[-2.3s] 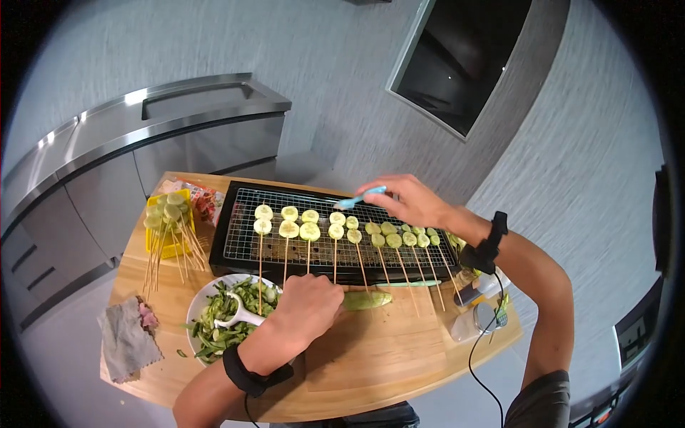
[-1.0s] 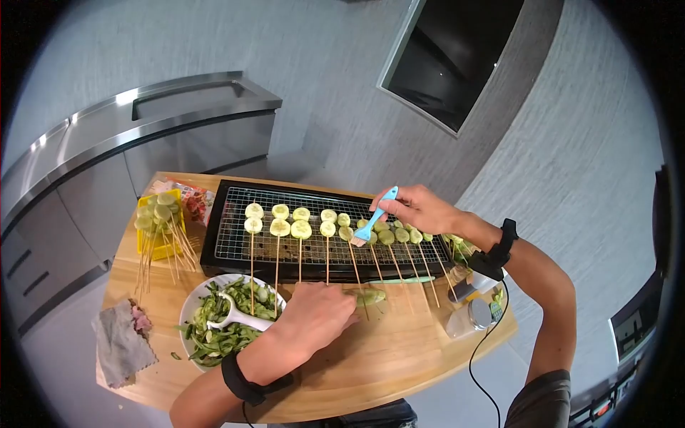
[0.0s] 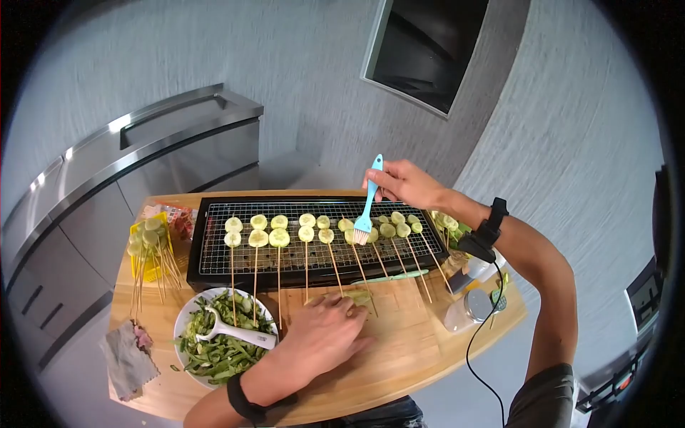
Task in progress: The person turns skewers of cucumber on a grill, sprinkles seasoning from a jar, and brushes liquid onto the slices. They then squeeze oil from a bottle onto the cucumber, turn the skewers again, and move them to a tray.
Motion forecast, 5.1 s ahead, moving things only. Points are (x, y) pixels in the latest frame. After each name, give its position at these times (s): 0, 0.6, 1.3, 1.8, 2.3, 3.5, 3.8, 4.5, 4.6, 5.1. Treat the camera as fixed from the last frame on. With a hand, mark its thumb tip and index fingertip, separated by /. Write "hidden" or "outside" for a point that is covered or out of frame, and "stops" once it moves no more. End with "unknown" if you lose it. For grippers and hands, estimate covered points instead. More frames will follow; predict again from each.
light blue basting brush: (369, 201) (356, 180) (363, 191) (390, 203) (384, 194) (400, 188) (403, 193) (407, 176) (417, 182) (419, 185)
left hand: (367, 338)/(356, 311) (394, 334)/(373, 311) (385, 336)/(364, 324) (423, 330)/(400, 305) (422, 330)/(396, 311) (441, 323)/(418, 307) (441, 325)/(414, 312) (439, 325)/(413, 314) (446, 320)/(420, 308) (454, 320)/(429, 304)
right hand: (368, 174)/(364, 190) (359, 166)/(353, 172) (367, 172)/(361, 181) (390, 178)/(385, 194) (397, 188)/(387, 188) (404, 176)/(399, 186) (413, 186)/(404, 187) (414, 170)/(408, 176) (424, 168)/(417, 176) (423, 174)/(417, 181)

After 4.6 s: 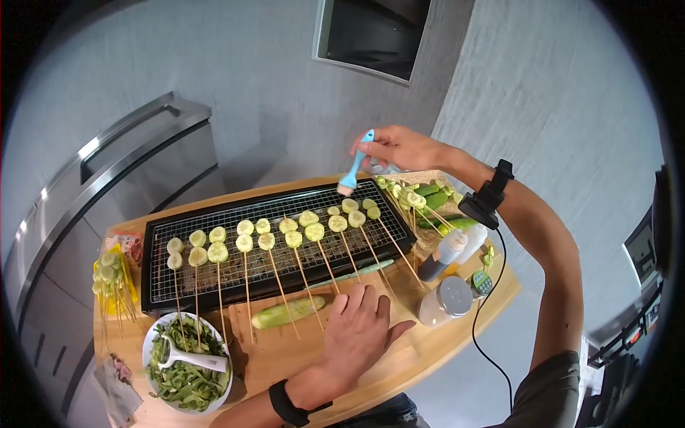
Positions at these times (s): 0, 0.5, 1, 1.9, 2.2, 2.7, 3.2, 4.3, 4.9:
light blue basting brush: (355, 165) (362, 167) (378, 201) (386, 178) (377, 160) (390, 183) (387, 172) (261, 372) (257, 377)
left hand: (410, 325)/(377, 313) (422, 322)/(391, 305) (428, 323)/(395, 310) (429, 335)/(405, 310) (429, 330)/(404, 310) (425, 332)/(402, 309) (404, 322)/(379, 295) (156, 298)/(142, 272) (157, 297)/(145, 273)
right hand: (359, 147)/(356, 157) (364, 153)/(361, 162) (378, 183)/(372, 189) (384, 158)/(382, 168) (384, 160)/(376, 159) (390, 166)/(387, 175) (401, 168)/(390, 166) (310, 375)/(278, 380) (304, 390)/(272, 382)

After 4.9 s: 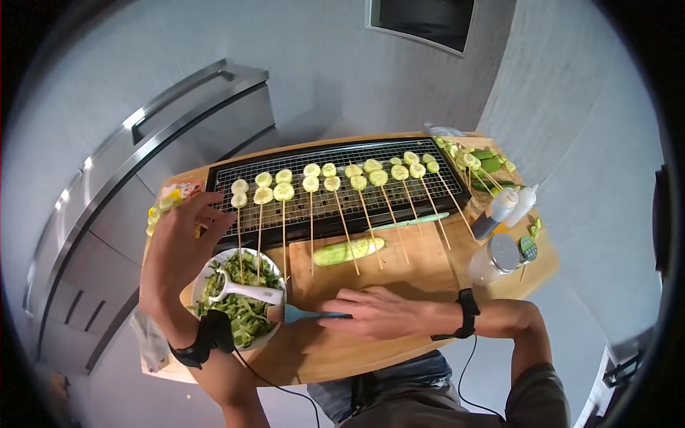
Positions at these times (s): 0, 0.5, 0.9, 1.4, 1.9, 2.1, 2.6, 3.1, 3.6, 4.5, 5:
cucumber slice skewer: (417, 170) (417, 170) (417, 170) (417, 170) (417, 170) (417, 170) (417, 170) (417, 170) (417, 170) (417, 166) (417, 147)
left hand: (225, 221)/(215, 200) (229, 223)/(219, 223) (242, 238)/(227, 248) (244, 245)/(235, 256) (237, 240)/(230, 252) (233, 235)/(225, 245) (237, 231)/(234, 246) (239, 243)/(235, 258) (239, 239)/(234, 255) (260, 232)/(249, 247) (257, 226)/(251, 245)
right hand: (353, 330)/(323, 319) (367, 290)/(351, 279) (447, 176)/(453, 170) (449, 206)/(456, 188) (448, 207)/(460, 210) (454, 198)/(464, 207) (462, 192)/(463, 201) (454, 193)/(461, 204) (441, 207)/(455, 212) (441, 200)/(451, 206) (448, 176)/(451, 182)

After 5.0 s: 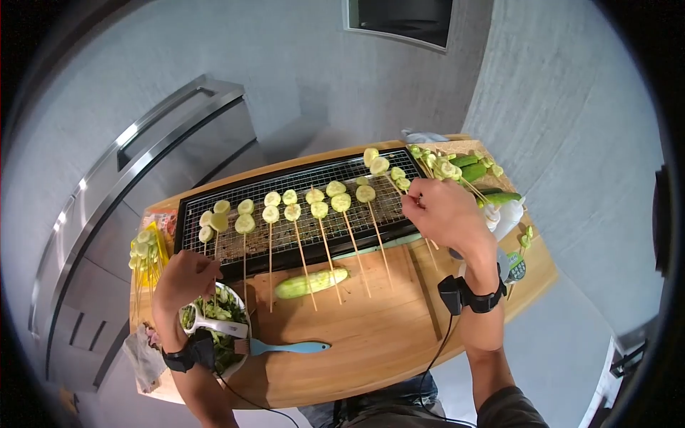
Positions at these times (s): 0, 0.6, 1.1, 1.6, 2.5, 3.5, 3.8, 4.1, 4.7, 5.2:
cucumber slice skewer: (245, 224) (245, 224) (245, 224) (245, 224) (245, 224) (243, 220) (230, 201) (242, 216) (246, 225) (246, 225)
cucumber slice skewer: (365, 194) (365, 194) (365, 194) (365, 194) (365, 194) (367, 191) (355, 173) (363, 180) (363, 195) (363, 195)
cucumber slice skewer: (379, 167) (387, 188) stops
left hand: (216, 264)/(214, 281) (222, 273)/(219, 288) (226, 263)/(212, 274) (222, 275)/(213, 285) (220, 275)/(215, 290) (243, 274)/(236, 285) (232, 262)/(231, 276) (236, 270)/(234, 285) (239, 267)/(227, 272) (282, 285)/(263, 288)
right hand: (411, 202)/(416, 207) (412, 233)/(421, 245) (399, 221)/(418, 228) (380, 247)/(401, 250) (384, 244)/(400, 253) (389, 237)/(402, 239) (393, 223)/(404, 234) (393, 226)/(405, 243) (376, 230)/(399, 244) (355, 258)/(376, 259)

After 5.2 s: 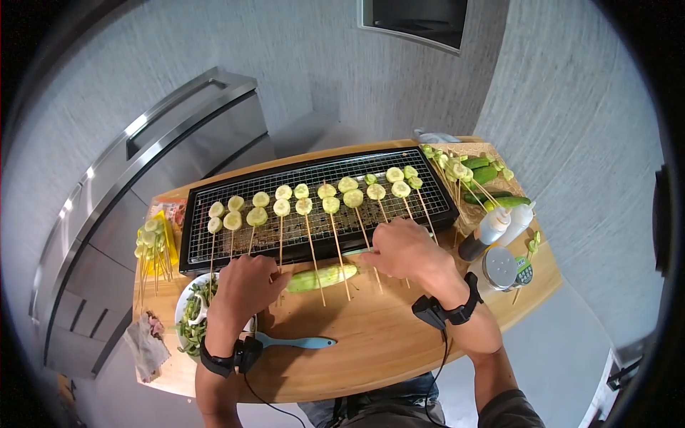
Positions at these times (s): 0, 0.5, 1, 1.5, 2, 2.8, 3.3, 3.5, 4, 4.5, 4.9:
cucumber slice skewer: (281, 208) (271, 187) (272, 200) (276, 209) (275, 208) (280, 207) stops
cucumber slice skewer: (304, 207) (304, 207) (304, 207) (304, 207) (304, 207) (304, 207) (304, 207) (304, 207) (297, 190) (300, 202) (305, 204)
left hand: (290, 279)/(271, 281) (272, 249)/(266, 258) (266, 252)/(258, 265) (281, 268)/(271, 280) (278, 266)/(267, 280) (273, 262)/(263, 273) (291, 263)/(265, 275) (317, 279)/(288, 282) (296, 261)/(286, 276) (300, 273)/(290, 280) (304, 276)/(292, 284)
right hand: (366, 255)/(386, 257) (374, 238)/(383, 241) (371, 238)/(379, 242) (378, 249)/(391, 254) (377, 249)/(390, 254) (376, 252)/(391, 256) (359, 252)/(378, 250) (341, 268)/(364, 263) (351, 252)/(360, 254) (346, 253)/(356, 257) (348, 259)/(363, 262)

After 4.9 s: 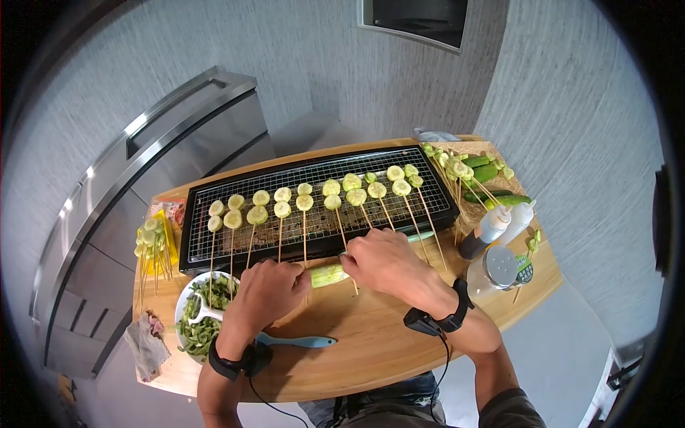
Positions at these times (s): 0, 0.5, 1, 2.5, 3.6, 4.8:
seasoning jar with metal lid: (493, 271) (493, 271) (493, 271) (393, 244) (214, 207) (232, 195)
left hand: (305, 275)/(292, 283) (276, 263)/(264, 269) (260, 274)/(250, 273) (325, 355)/(283, 239) (111, 274)/(114, 258) (135, 265)/(133, 250)
right hand: (349, 258)/(363, 261) (344, 266)/(361, 262) (350, 268)/(365, 264) (318, 334)/(301, 234) (200, 226)/(191, 195) (223, 211)/(216, 174)

